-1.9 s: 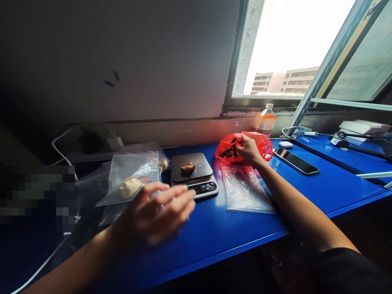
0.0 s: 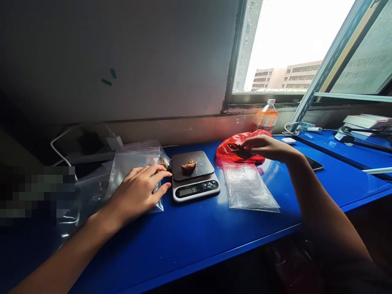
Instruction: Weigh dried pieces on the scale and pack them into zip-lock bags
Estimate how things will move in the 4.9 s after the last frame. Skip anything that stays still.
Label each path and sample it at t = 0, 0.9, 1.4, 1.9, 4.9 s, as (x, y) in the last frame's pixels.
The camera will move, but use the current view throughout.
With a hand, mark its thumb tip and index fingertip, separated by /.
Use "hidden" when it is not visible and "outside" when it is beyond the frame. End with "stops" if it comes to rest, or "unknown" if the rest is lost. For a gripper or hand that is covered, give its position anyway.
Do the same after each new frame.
right hand: (247, 153)/(240, 154) (255, 144)/(249, 143) (235, 151)/(237, 150) (235, 147)/(233, 151) (230, 150)/(227, 150)

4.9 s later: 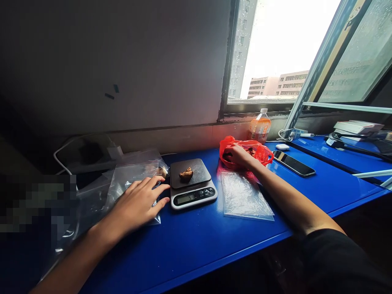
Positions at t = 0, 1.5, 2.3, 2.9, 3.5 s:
brown dried peel piece: hidden hidden (235, 155) (205, 163) (200, 170)
right hand: (227, 157)/(224, 157) (228, 157)/(228, 157) (231, 146)/(231, 145) (202, 167)/(199, 161) (235, 149)/(236, 153)

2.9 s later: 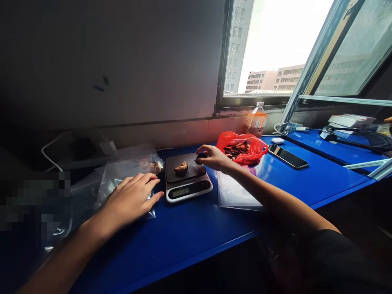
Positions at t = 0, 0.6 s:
brown dried peel piece: (200, 158) (194, 165)
right hand: (196, 162)/(194, 156) (229, 144)/(231, 148)

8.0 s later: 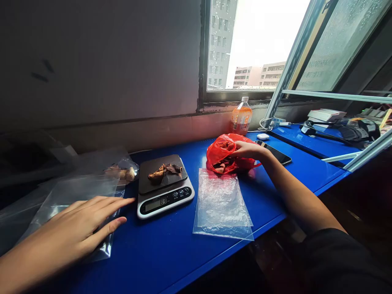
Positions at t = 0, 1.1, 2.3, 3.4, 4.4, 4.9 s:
clear zip-lock bag: (221, 205) (221, 205) (221, 205) (225, 214) (133, 188) (122, 191)
dark dried peel piece: hidden hidden (234, 151) (167, 160) stops
left hand: (120, 218)/(129, 201) (115, 224)/(127, 204) (121, 222)/(131, 201) (113, 238)/(130, 215) unknown
right hand: (226, 156)/(223, 156) (233, 159)/(234, 159) (238, 143)/(234, 142) (216, 180)/(212, 174) (134, 172)/(140, 169) (111, 155)/(125, 146)

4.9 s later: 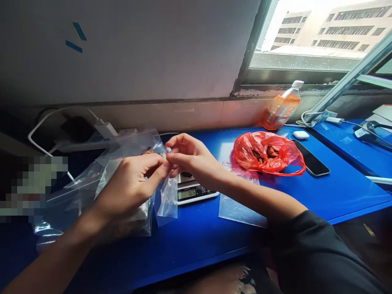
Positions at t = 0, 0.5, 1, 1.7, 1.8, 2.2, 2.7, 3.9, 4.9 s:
clear zip-lock bag: (167, 189) (178, 202) (169, 183) (167, 157) (167, 157) (169, 154) (168, 136) (152, 176) (160, 179)
golden-brown dried piece: (189, 167) (189, 167) (189, 167) (189, 167) (189, 167) (189, 167) (189, 167) (189, 167) (178, 160)
brown dried peel piece: (201, 165) (201, 165) (201, 165) (201, 165) (201, 165) (201, 165) (201, 165) (201, 165) (182, 161)
dark dried peel piece: (203, 161) (203, 161) (203, 161) (203, 161) (203, 161) (203, 161) (203, 161) (203, 161) (182, 160)
left hand: (171, 165)/(168, 179) (180, 185)/(171, 195) (168, 189)/(165, 203) (167, 167)/(163, 182) (168, 166)/(166, 178) (158, 152)/(158, 159) (172, 145)/(169, 131) (164, 191)/(146, 153) (172, 192)/(154, 155)
right hand: (160, 159)/(168, 147) (172, 177)/(177, 160) (169, 187)/(167, 180) (167, 164)/(166, 158) (171, 163)/(169, 156) (176, 153)/(166, 150) (172, 149)/(168, 112) (201, 167)/(202, 141) (172, 168)/(177, 161)

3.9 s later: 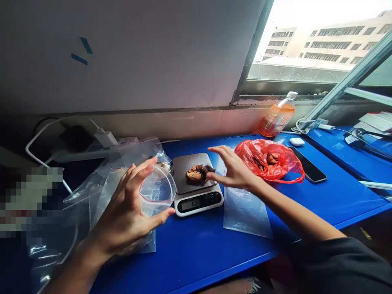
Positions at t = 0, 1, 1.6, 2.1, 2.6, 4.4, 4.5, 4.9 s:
clear zip-lock bag: (157, 188) (165, 190) (151, 189) (144, 182) (177, 178) (167, 181) (170, 175) (147, 175)
golden-brown dried piece: (194, 176) (182, 169) (159, 182) (150, 183) (173, 183) (163, 209) (172, 199) (145, 191)
brown dried peel piece: (205, 175) (185, 170) (169, 174) (146, 179) (173, 179) (157, 206) (164, 196) (141, 191)
dark dried peel piece: (208, 171) (187, 170) (168, 174) (139, 179) (169, 181) (153, 211) (163, 201) (138, 193)
left hand: (169, 203)/(153, 166) (177, 204)/(160, 166) (172, 194)/(131, 161) (175, 190)/(121, 161) (151, 161)/(141, 144) (149, 152)/(145, 151) (144, 144)/(138, 142) unknown
right hand: (205, 176)/(206, 150) (177, 178)/(181, 171) (138, 186)/(153, 177) (131, 147)/(144, 157) (189, 160)/(184, 162) (195, 160)/(187, 155) (218, 156)/(214, 154) (277, 157)/(274, 159)

